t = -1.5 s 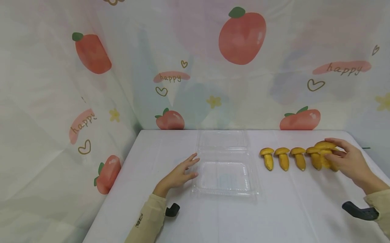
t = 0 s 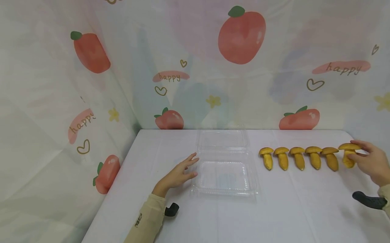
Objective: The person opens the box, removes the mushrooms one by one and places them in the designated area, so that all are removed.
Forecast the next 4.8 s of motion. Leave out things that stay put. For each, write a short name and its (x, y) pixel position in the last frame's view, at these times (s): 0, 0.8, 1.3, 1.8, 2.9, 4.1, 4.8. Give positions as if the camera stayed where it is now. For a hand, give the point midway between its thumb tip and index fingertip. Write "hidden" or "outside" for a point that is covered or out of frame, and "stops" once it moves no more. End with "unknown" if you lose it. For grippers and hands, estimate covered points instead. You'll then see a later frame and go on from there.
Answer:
right hand: (358, 147) (355, 155) (360, 155) (361, 155) (364, 145) (334, 137) (319, 140)

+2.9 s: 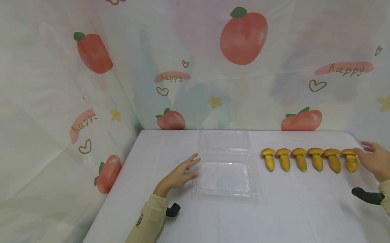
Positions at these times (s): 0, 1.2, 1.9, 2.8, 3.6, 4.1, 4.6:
left hand: (207, 166) (207, 166) (207, 166) (205, 164) (201, 161) stops
right hand: (367, 146) (336, 139) (321, 141) (302, 145) (293, 149) (286, 153) (279, 154)

